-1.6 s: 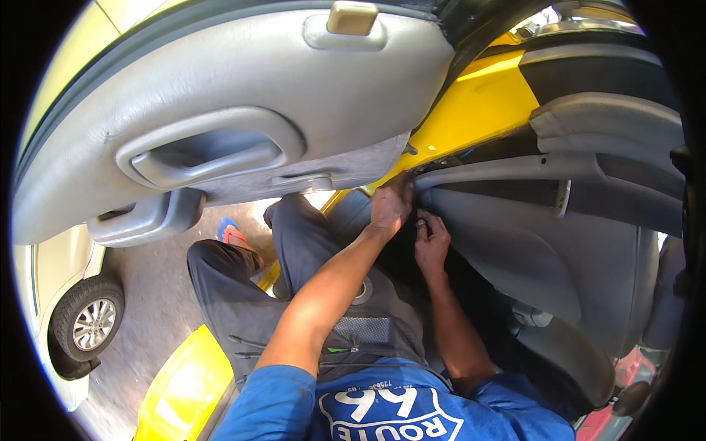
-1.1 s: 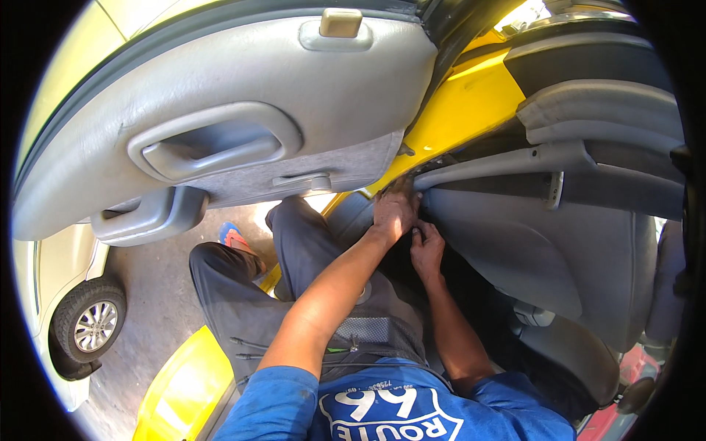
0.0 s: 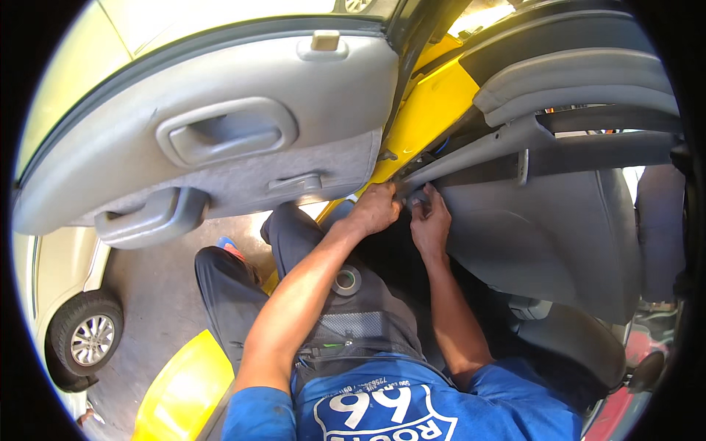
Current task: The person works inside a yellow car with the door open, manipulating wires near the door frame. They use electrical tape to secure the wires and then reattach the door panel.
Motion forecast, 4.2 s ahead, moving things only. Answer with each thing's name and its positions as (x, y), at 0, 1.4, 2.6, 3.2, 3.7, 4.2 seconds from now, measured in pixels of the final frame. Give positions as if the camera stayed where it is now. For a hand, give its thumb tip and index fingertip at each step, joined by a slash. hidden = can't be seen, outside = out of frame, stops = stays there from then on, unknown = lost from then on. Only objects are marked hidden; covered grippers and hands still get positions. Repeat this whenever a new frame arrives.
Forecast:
long gray pillar trim panel: (485, 150) (469, 162) stops
gray plastic sill trim: (338, 214) (350, 221) (353, 213) (344, 219) (343, 222) (342, 225)
left hand: (398, 203)/(397, 189) (265, 229)/(269, 217) (246, 238)/(247, 233) (282, 263)/(282, 263) (274, 256)/(282, 263) (280, 262)/(285, 267)
right hand: (416, 199)/(426, 185) (357, 213)/(376, 211) (342, 229)/(349, 214) (345, 224)/(364, 218) (353, 219)/(372, 211) (348, 219)/(368, 212)

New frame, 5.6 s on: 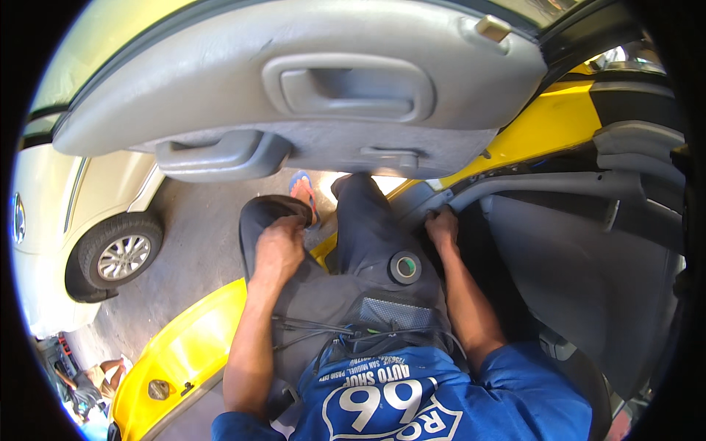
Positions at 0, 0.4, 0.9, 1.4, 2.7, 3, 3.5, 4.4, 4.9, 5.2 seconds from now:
long gray pillar trim panel: (546, 183) (546, 183) (546, 183) (546, 183) (546, 183) (546, 183) (546, 183) (565, 178) (552, 164) (539, 169)
gray plastic sill trim: (417, 205) (419, 195) (435, 203) (415, 209) (422, 203) (419, 205) (420, 204) (432, 214) stops
roll of black electrical tape: (405, 267) (405, 267) (405, 267) (405, 267) (450, 250) hidden hidden hidden hidden hidden
left hand: (304, 226)/(308, 218) (416, 216)/(416, 206) (426, 216)/(431, 190) (397, 210)/(395, 198) (408, 215)/(406, 198) (401, 214)/(405, 196) (406, 218)/(409, 194) (583, 198)/(580, 161) (571, 185)/(560, 152) (558, 178)/(557, 159)
right hand: (428, 211)/(442, 204) (445, 198)/(450, 195) (440, 202)/(444, 192) (442, 204)/(447, 195) (437, 253)/(450, 250) (423, 212)/(432, 217) (432, 211)/(439, 217) (451, 195)/(464, 188) (508, 207)/(519, 189) (476, 207)/(491, 191)

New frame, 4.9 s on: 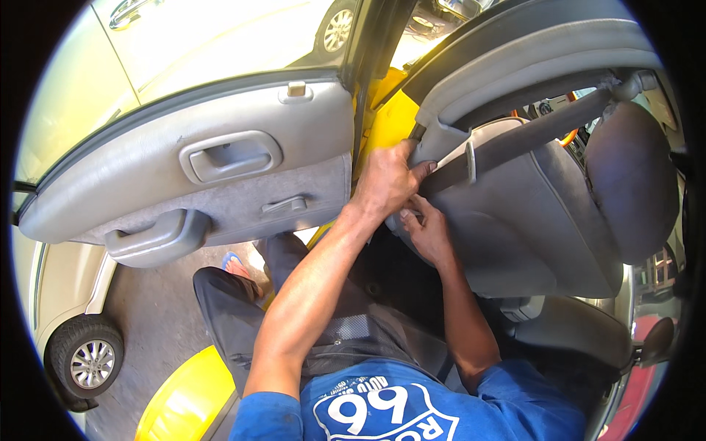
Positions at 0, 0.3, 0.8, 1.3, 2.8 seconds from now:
long gray pillar trim panel: (421, 161) (412, 170) (422, 169) (442, 181) (429, 167)
left hand: (432, 165)/(415, 146) (418, 165)/(414, 153) (320, 256)/(320, 248) (380, 226)/(371, 213) (387, 212)/(383, 195)
right hand: (400, 212)/(406, 195) (382, 228)/(392, 211) (359, 234)/(374, 228) (375, 227)/(367, 230) (471, 165)/(468, 134)

